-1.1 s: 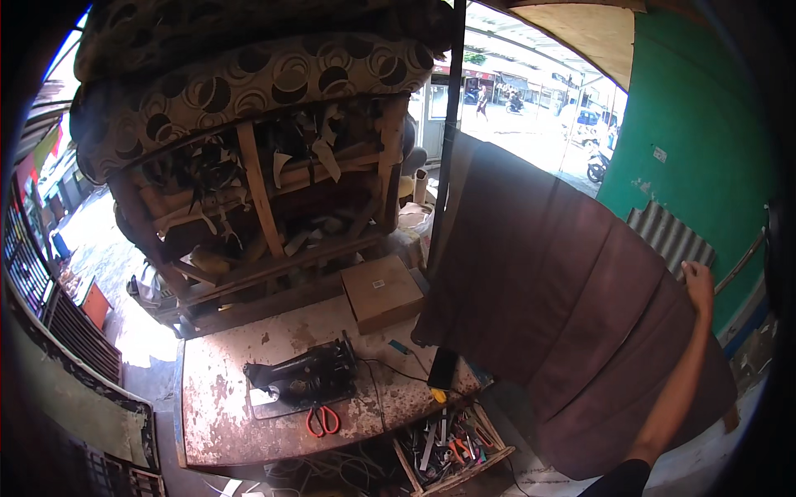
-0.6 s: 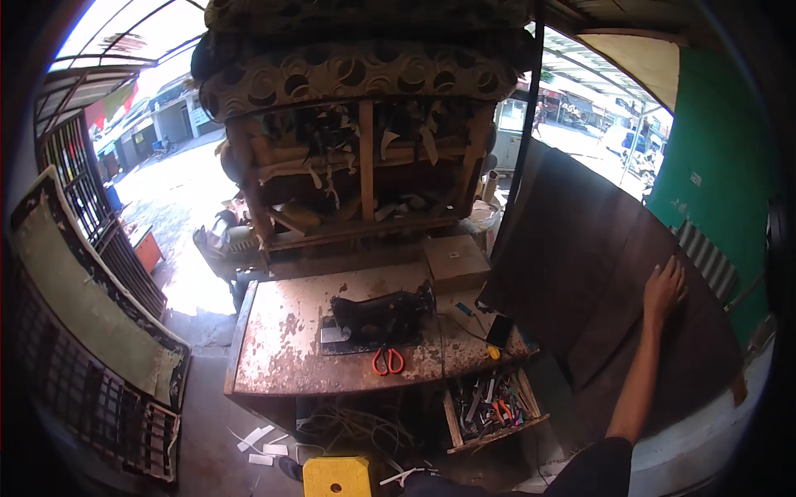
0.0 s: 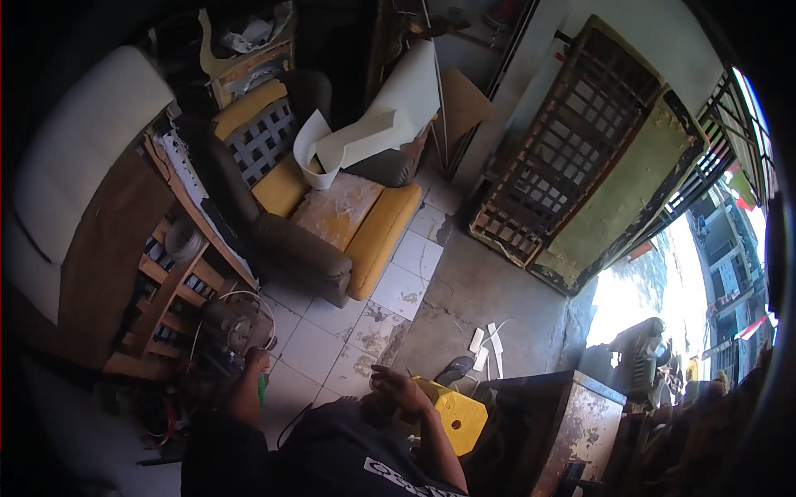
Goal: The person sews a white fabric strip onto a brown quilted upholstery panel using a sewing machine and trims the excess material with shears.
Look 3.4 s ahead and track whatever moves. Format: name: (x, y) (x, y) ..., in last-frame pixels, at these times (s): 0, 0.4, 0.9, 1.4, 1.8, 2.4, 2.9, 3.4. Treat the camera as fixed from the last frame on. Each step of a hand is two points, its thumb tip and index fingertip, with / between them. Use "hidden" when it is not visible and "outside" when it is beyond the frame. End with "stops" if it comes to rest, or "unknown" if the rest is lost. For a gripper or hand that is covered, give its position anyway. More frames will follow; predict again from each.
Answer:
white foam sheet: (383, 118) (383, 118) (383, 118) (401, 119) (409, 115) (546, 207) (552, 331) (402, 496)
left hand: (264, 351)/(265, 354) (314, 405)/(315, 407) (374, 236)/(361, 219) (369, 134)/(359, 112) (387, 135)/(379, 122) (484, 214)/(504, 223) (486, 324)/(503, 344) (498, 411)/(500, 427)
right hand: (376, 383)/(375, 367) (456, 394)/(452, 395) (473, 346)/(470, 350) (476, 320)/(473, 327) (447, 331)/(445, 342) (467, 241)/(512, 241) (467, 352)/(495, 367) (326, 450)/(312, 468)

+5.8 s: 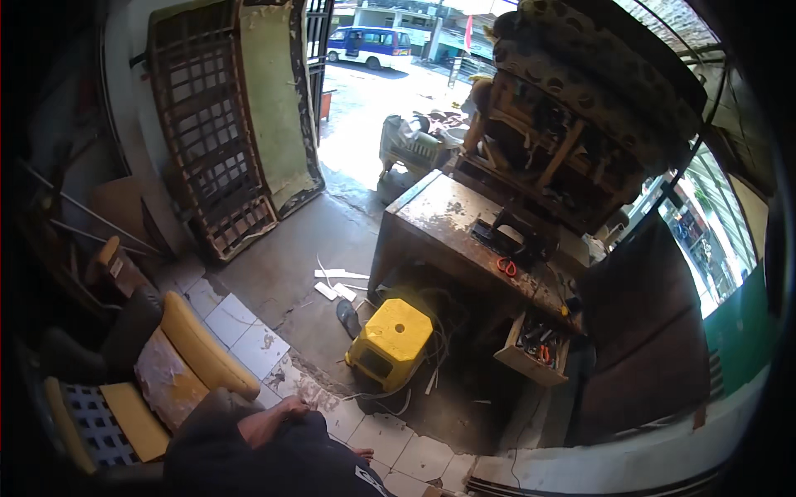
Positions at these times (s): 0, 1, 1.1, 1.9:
left hand: (311, 411)/(311, 409) (280, 418)/(282, 422) (281, 406)/(282, 409) (278, 327)/(276, 333)
right hand: (434, 488)/(433, 485) (378, 385)/(381, 386) (384, 388)/(386, 390) (373, 312)/(371, 315)

